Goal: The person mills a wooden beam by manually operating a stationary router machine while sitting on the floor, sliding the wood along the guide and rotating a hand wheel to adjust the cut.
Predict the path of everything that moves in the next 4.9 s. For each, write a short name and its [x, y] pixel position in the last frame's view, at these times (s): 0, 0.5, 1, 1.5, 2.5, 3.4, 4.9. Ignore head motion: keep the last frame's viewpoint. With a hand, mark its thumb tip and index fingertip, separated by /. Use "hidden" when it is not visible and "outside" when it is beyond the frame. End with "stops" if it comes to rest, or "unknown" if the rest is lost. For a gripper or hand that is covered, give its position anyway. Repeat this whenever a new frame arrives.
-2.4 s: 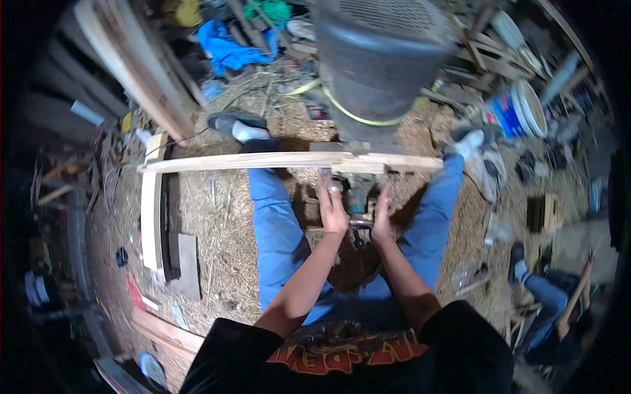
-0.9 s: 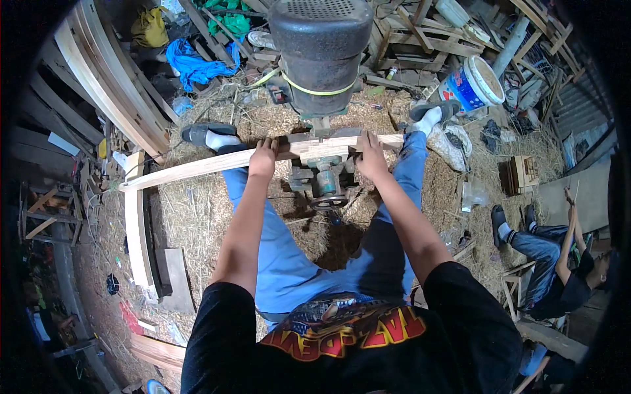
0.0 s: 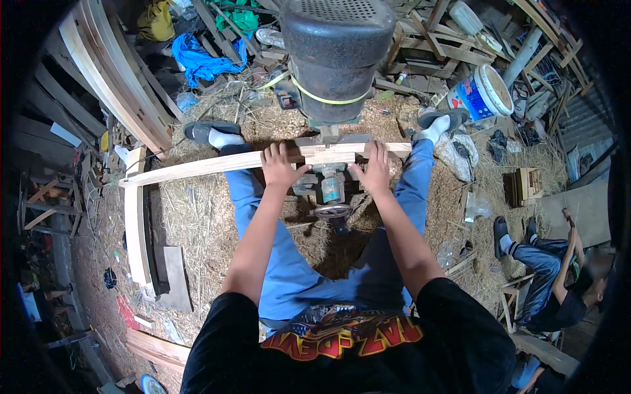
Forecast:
machine lever with black grip: hidden hidden hidden outside outside outside [456, 146]
left hand: [308, 164]/[279, 144] [308, 185]/[318, 186] [307, 188]/[310, 189] [306, 183]/[312, 183] outside outside [314, 27]/[298, 10]
right hand: [354, 164]/[371, 141] [356, 188]/[346, 199] [366, 182]/[344, 197] [350, 181]/[341, 190] [382, 126]/[376, 131] outside [394, 18]/[393, 23]

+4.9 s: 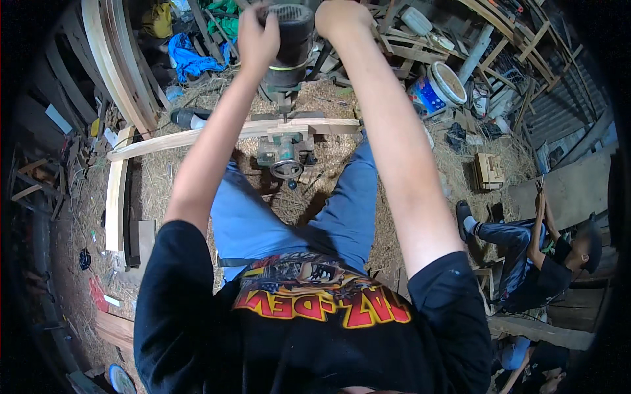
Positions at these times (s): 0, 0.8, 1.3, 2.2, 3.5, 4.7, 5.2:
metal hand wheel: [287, 169] [290, 171] [294, 174] [292, 175] [291, 173] [295, 173] [283, 128]
machine lever with black grip: [327, 44] [313, 23] outside hidden hidden outside outside
left hand: [274, 18]/[267, 9] [293, 185]/[271, 167] [298, 190]/[279, 170] [282, 175]/[276, 179] [276, 174]/[277, 170] [280, 161]/[279, 160] [265, 59]/[266, 53]
right hand: [328, 13]/[330, 17] [337, 51]/[334, 43] [342, 30]/[337, 33] [312, 169]/[320, 170] [325, 166]/[316, 173] [317, 165]/[319, 169] [319, 165]/[323, 169]

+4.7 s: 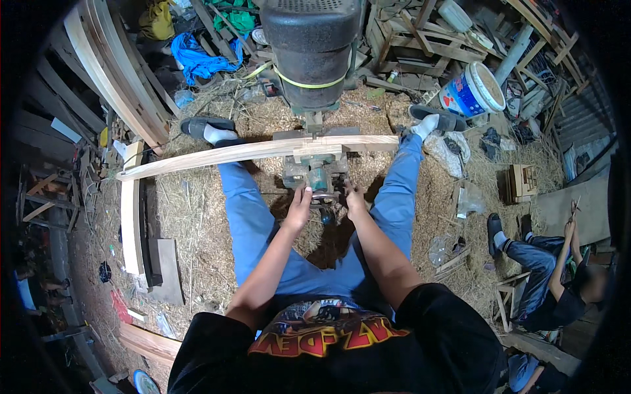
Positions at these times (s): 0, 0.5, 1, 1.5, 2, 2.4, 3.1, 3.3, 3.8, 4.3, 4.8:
metal hand wheel: [324, 200] [322, 203] [312, 212] [316, 212] [319, 204] [324, 202] [317, 201] stops
machine lever with black grip: [353, 54] [353, 54] [353, 54] [353, 54] [353, 54] [353, 54] [353, 54] outside outside [368, 45] [380, 50]
left hand: [308, 187]/[305, 181] [286, 92]/[286, 80] [335, 36]/[330, 3] [311, 191]/[304, 181] [313, 187]/[306, 178] [307, 174]/[304, 162] [327, 32]/[324, 13] [312, 36]/[312, 16] [318, 33]/[318, 14] [317, 45]/[318, 22] [313, 55]/[317, 30]
right hand: [346, 179]/[348, 183] [349, 180]/[352, 184] [329, 188]/[329, 191] [328, 187]/[332, 193] [328, 185]/[332, 195] [334, 186]/[334, 193] outside outside outside outside [411, 29]/[392, 18]

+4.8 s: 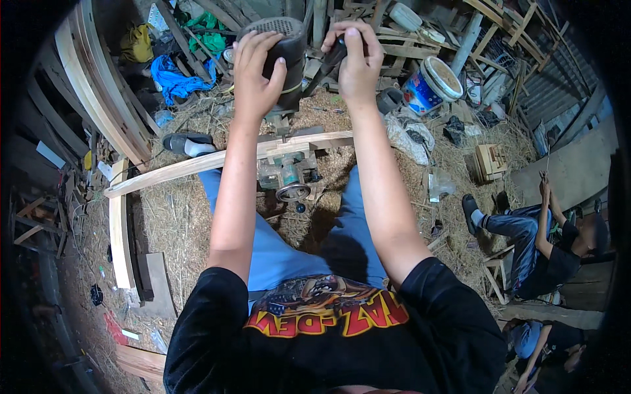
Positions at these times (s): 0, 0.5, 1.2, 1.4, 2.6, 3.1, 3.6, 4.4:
machine lever with black grip: [334, 55] [337, 55] outside outside hidden hidden hidden outside
left hand: [278, 62]/[280, 43] [294, 194]/[283, 182] [292, 187]/[288, 184] [282, 189]/[282, 188] [281, 194]/[286, 198] [282, 193]/[283, 188] [283, 192]/[285, 187] [281, 50]/[279, 28]
right hand: [345, 32]/[332, 26] [327, 76]/[326, 65] [328, 47]/[322, 49] [322, 72]/[324, 67] [322, 178]/[323, 181] [317, 177]/[319, 179] [314, 181]/[327, 176] [321, 180]/[327, 172]

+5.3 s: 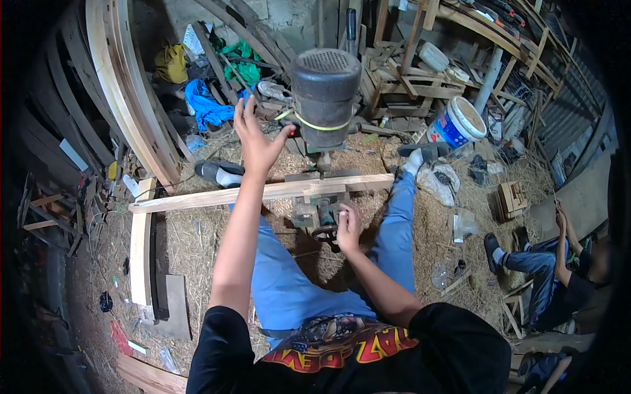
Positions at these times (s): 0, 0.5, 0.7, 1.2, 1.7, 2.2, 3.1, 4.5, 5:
machine lever with black grip: [351, 27] [351, 27] [351, 27] [351, 27] [365, 26] [363, 23] [404, 116] [396, 109] [374, 43]
left hand: [292, 126]/[252, 99] [332, 95]/[330, 67] [331, 93]/[330, 70] [334, 93]/[331, 73] [336, 93]/[331, 73] [334, 95]/[329, 75] [329, 103]/[327, 82] [329, 113]/[325, 91] [318, 235]/[315, 222]
right hand: [342, 212]/[342, 207] [334, 221]/[337, 213] [342, 218]/[345, 211] [355, 20]/[365, 20] outside/[359, 16] [356, 9]/[354, 19] [389, 81]/[387, 104] [386, 123]/[378, 106] [363, 82]/[361, 75]

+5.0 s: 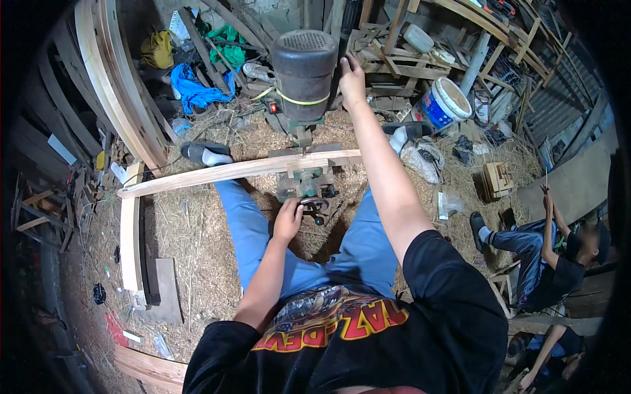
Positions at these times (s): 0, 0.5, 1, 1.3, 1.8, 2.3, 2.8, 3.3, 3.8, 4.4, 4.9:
machine lever with black grip: [351, 20] [341, 67] stops
left hand: [301, 208]/[298, 196] [298, 209]/[297, 202] [299, 209]/[299, 202] [299, 210]/[299, 203] [299, 209]/[299, 202] [300, 208]/[300, 202] [297, 211]/[297, 204] [303, 210]/[301, 200] [303, 210]/[301, 201] [302, 211]/[301, 202] [320, 98]/[320, 79]
right hand: [343, 59]/[341, 53] [337, 179]/[337, 177] [329, 194]/[339, 191] [329, 193]/[337, 194] [334, 191]/[335, 195] [339, 192]/[332, 195] [339, 194]/[329, 198] [333, 191]/[327, 196] [336, 190]/[327, 196] [331, 191]/[322, 194] [333, 192]/[338, 192]

